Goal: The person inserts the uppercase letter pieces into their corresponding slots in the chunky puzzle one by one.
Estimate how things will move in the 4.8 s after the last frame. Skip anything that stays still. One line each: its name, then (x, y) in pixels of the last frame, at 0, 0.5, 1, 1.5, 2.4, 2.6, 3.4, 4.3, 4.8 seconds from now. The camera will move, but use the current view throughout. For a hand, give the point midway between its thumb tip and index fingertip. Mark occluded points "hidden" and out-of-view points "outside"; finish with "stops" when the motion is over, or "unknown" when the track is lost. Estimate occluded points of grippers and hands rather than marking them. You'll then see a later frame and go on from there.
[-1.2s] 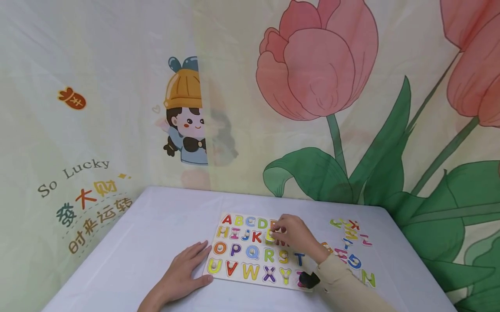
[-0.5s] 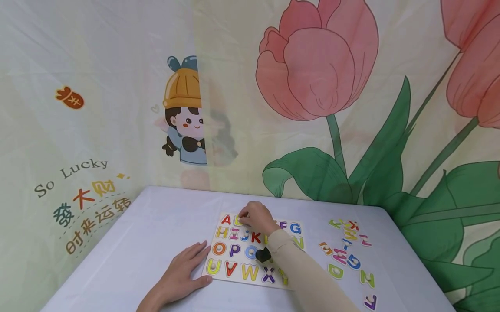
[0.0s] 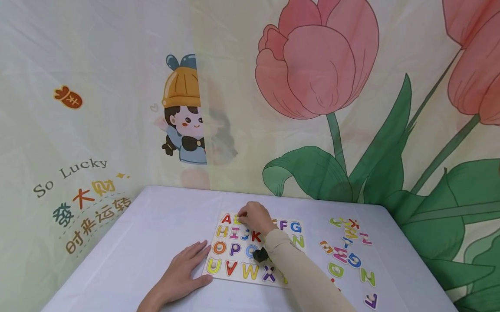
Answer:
green letter R piece: (336, 222) (336, 222) (336, 222) (336, 221) (303, 233) (291, 241) (268, 253) stops
right hand: (235, 219) (256, 216) (324, 216) (333, 223) (302, 234) (290, 241) (266, 254) (291, 245) (326, 250)

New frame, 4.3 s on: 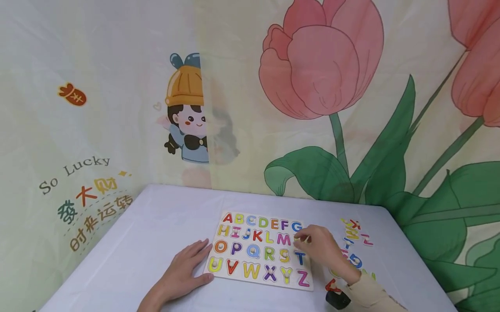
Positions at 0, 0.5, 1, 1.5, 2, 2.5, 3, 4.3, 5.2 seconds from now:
orange letter E piece: (327, 246) (327, 246) (322, 245) (319, 247) (318, 248) (313, 246) (286, 228) (275, 224) (274, 224)
right hand: (293, 244) (327, 250) (322, 247) (318, 249) (320, 250) (313, 246) (284, 228) (277, 222) (345, 224)

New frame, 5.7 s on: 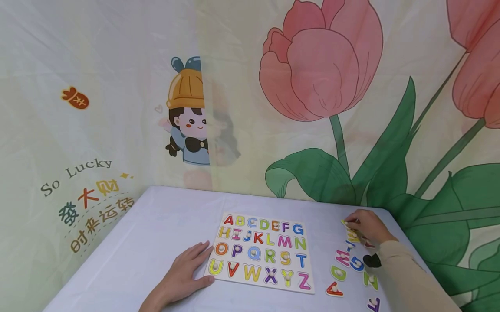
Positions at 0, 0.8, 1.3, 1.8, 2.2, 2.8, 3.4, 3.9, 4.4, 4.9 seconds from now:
yellow-green letter L piece: (345, 224) (290, 232) (269, 238) stops
yellow letter W piece: (353, 236) (353, 236) (353, 236) (353, 236) (353, 236) (353, 236) (353, 236) (353, 236) (330, 234) (293, 248)
right hand: (345, 226) (288, 233) (267, 239) (266, 240) (270, 238) (343, 233) (355, 238) (355, 238) (332, 237) (296, 249)

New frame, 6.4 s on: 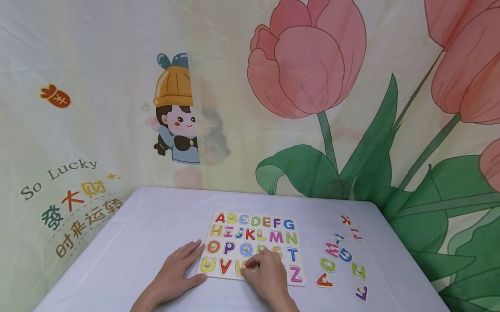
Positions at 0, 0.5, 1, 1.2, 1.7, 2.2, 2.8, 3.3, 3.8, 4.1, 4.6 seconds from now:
green letter D piece: (328, 264) (328, 264) (328, 264) (328, 264) (326, 263) (316, 257) (266, 227) (255, 220) stops
right hand: (240, 272) (240, 272) (263, 262) (297, 257) (327, 266) (316, 257) (266, 227) (254, 222) (252, 220) (252, 221) (286, 214)

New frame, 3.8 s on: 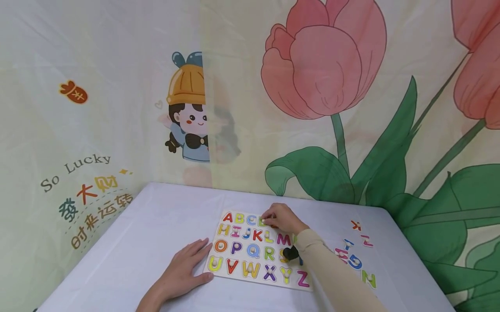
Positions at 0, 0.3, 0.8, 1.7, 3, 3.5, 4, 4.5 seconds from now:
red letter K piece: (356, 225) (356, 225) (356, 225) (356, 224) (346, 227) stops
right hand: (260, 221) (260, 222) (295, 217) (360, 228) (348, 231) stops

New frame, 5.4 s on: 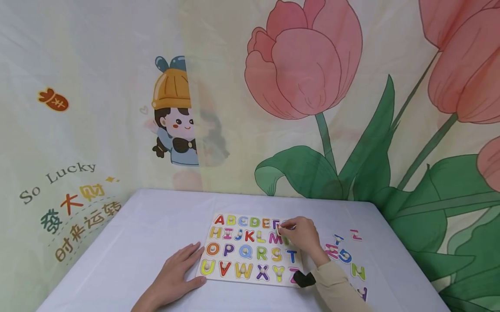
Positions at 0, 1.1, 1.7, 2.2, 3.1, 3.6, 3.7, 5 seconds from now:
red letter K piece: (278, 228) (249, 235) stops
blue letter T piece: (337, 239) (337, 239) (337, 239) (337, 239) (338, 238) (338, 237) (338, 237) (293, 254)
right hand: (279, 231) (247, 236) (245, 236) (246, 236) (321, 233) (337, 241) (337, 242) (292, 256)

